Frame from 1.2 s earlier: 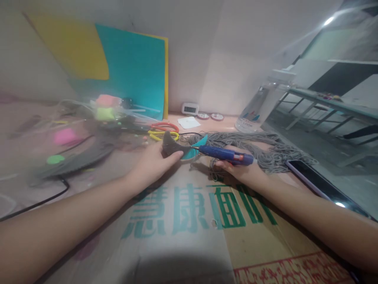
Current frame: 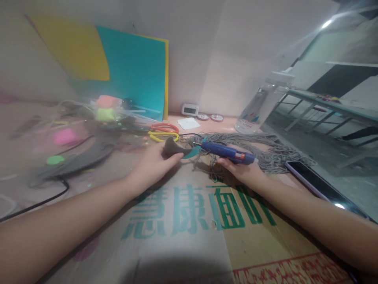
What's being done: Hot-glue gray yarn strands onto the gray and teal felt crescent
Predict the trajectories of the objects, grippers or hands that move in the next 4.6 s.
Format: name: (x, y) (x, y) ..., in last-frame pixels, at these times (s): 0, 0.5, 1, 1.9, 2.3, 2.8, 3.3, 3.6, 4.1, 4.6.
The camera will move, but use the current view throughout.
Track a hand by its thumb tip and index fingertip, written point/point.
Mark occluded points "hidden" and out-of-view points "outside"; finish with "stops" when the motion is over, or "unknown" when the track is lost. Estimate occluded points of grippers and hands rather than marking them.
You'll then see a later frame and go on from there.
blue hot glue gun: (227, 153) (245, 113) (203, 111) (204, 118) stops
gray yarn strand: (201, 162) (201, 162) (201, 162) (199, 157) (197, 154) (196, 158) (194, 157) (197, 157) (203, 152) (205, 150)
left hand: (182, 153)/(183, 149) (185, 155)/(185, 152) (182, 151)/(181, 149) (180, 148)/(178, 139) (180, 149)/(180, 145) (184, 152)/(181, 146) (183, 154)/(181, 157) (184, 154)/(181, 157) (186, 158)/(179, 163) (187, 157)/(185, 157)
right hand: (215, 159)/(224, 161) (236, 116)/(230, 125) (201, 118)/(203, 115) (197, 159)/(204, 153) (199, 155)/(199, 152) (197, 161)/(203, 156) (196, 162)/(196, 155) (204, 158)/(201, 157) (207, 146)/(208, 152) (211, 145)/(202, 137)

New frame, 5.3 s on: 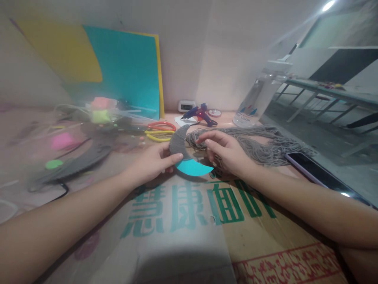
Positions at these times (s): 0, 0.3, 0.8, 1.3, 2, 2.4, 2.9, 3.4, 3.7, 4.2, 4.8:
gray and teal felt crescent: (182, 155) (183, 157) (184, 159) (186, 164) (188, 156) (188, 156) (185, 151) (188, 156) (188, 158) (185, 153) (187, 158)
gray yarn strand: (199, 150) (193, 158) (192, 159) (191, 164) (194, 156) (193, 156) (194, 153) (193, 156) (193, 158) (194, 152) (191, 160)
left hand: (184, 155)/(183, 156) (186, 157)/(186, 157) (186, 160)/(186, 161) (189, 165)/(191, 152) (185, 158)/(179, 162) (183, 154)/(177, 163) (180, 150)/(175, 159) (186, 158)/(182, 161) (186, 158)/(181, 163) (184, 154)/(180, 159) (187, 160)/(184, 160)
right hand: (203, 142)/(200, 140) (195, 157)/(190, 154) (194, 160)/(194, 159) (188, 163)/(194, 166) (193, 154)/(197, 159) (193, 154)/(198, 161) (193, 155)/(195, 157) (192, 157)/(198, 162) (191, 159)/(196, 164) (194, 155)/(195, 158) (190, 161)/(194, 162)

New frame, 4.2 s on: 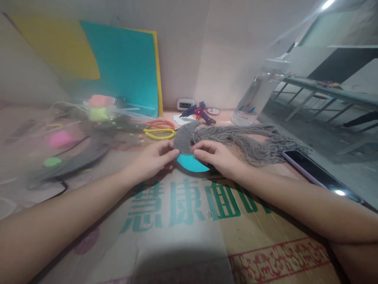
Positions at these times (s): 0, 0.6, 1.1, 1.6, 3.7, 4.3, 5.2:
gray and teal felt crescent: (183, 151) (185, 155) (181, 150) (178, 145) (180, 143) (176, 140) (174, 140)
blue hot glue gun: (198, 111) (198, 111) (198, 111) (198, 111) (198, 106) (219, 135) (211, 154)
gray yarn strand: (193, 150) (190, 157) (193, 145) (191, 142) (172, 166) stops
left hand: (182, 152)/(179, 156) (185, 157)/(183, 157) (182, 152)/(186, 151) (181, 149)/(182, 145) (177, 143)/(178, 149) (173, 140)/(170, 146) (170, 141)/(169, 147)
right hand: (192, 152)/(193, 155) (189, 158)/(192, 159) (198, 141)/(196, 147) (199, 142)/(197, 141) (197, 115)/(200, 115) (207, 142)/(209, 139) (200, 162)/(208, 161)

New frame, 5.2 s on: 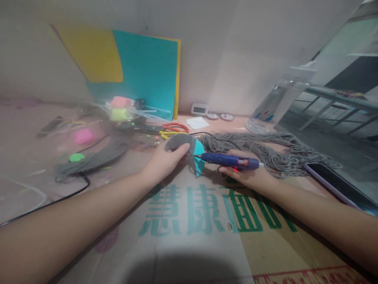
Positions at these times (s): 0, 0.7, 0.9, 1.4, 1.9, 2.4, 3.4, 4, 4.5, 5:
blue hot glue gun: (230, 162) (230, 162) (230, 163) (229, 162) (231, 160) (232, 159) (234, 156) (235, 153) (236, 157) (233, 159)
right hand: (218, 169)/(226, 168) (216, 169)/(226, 169) (217, 169)/(227, 169) (218, 168)/(228, 169) (218, 166)/(228, 167) (219, 165)/(226, 165) (220, 161)/(229, 163) (223, 157)/(229, 158) (224, 163)/(231, 163) (222, 165)/(228, 165)

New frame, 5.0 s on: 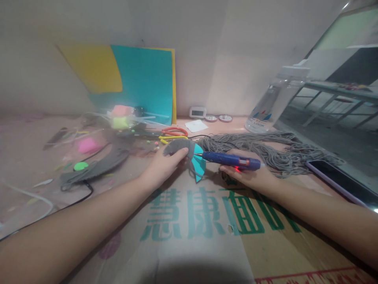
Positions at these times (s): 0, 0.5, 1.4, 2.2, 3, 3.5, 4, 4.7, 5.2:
gray and teal felt crescent: (191, 148) (192, 148) (192, 148) (194, 151) (195, 150) (195, 150) (196, 151) (193, 144) (204, 155)
blue hot glue gun: (231, 161) (230, 161) (230, 160) (232, 155) (232, 153) (250, 124) (212, 115) (214, 121) (214, 121)
gray yarn strand: (193, 177) (193, 177) (193, 177) (193, 177) (193, 177) (193, 177) (193, 177) (208, 140) (219, 174)
left hand: (187, 150)/(185, 156) (188, 150)/(185, 156) (188, 151)/(186, 156) (190, 152)/(185, 158) (190, 153)/(185, 158) (191, 152)/(186, 160) (192, 152)/(187, 160) (191, 146)/(189, 152) (193, 149)/(193, 152)
right hand: (220, 167)/(226, 167) (218, 167)/(227, 169) (219, 166)/(230, 168) (220, 160)/(229, 162) (221, 158)/(226, 160) (239, 126)/(231, 134) (210, 123)/(213, 121) (211, 141)/(209, 147) (215, 152)/(220, 160)

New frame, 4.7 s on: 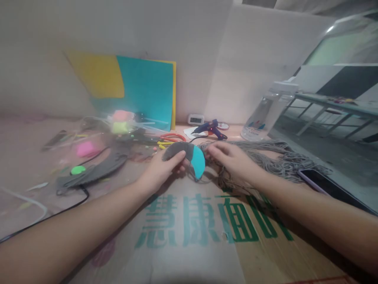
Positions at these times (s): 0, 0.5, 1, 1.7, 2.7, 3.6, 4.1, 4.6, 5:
gray and teal felt crescent: (191, 151) (201, 162) (191, 147) (192, 151) hidden (201, 177) (201, 179) (205, 181) (203, 167)
gray yarn strand: (205, 148) (214, 181) (208, 161) (209, 170) (208, 168) (207, 172) (206, 173) (207, 173) (205, 159)
right hand: (208, 149)/(206, 154) (212, 159)/(216, 167) (212, 155)/(206, 160) (217, 172)/(220, 176) (215, 165)/(212, 166) (212, 163)/(209, 165) (209, 164)/(207, 166) (206, 171)/(202, 174) (212, 161)/(205, 157)

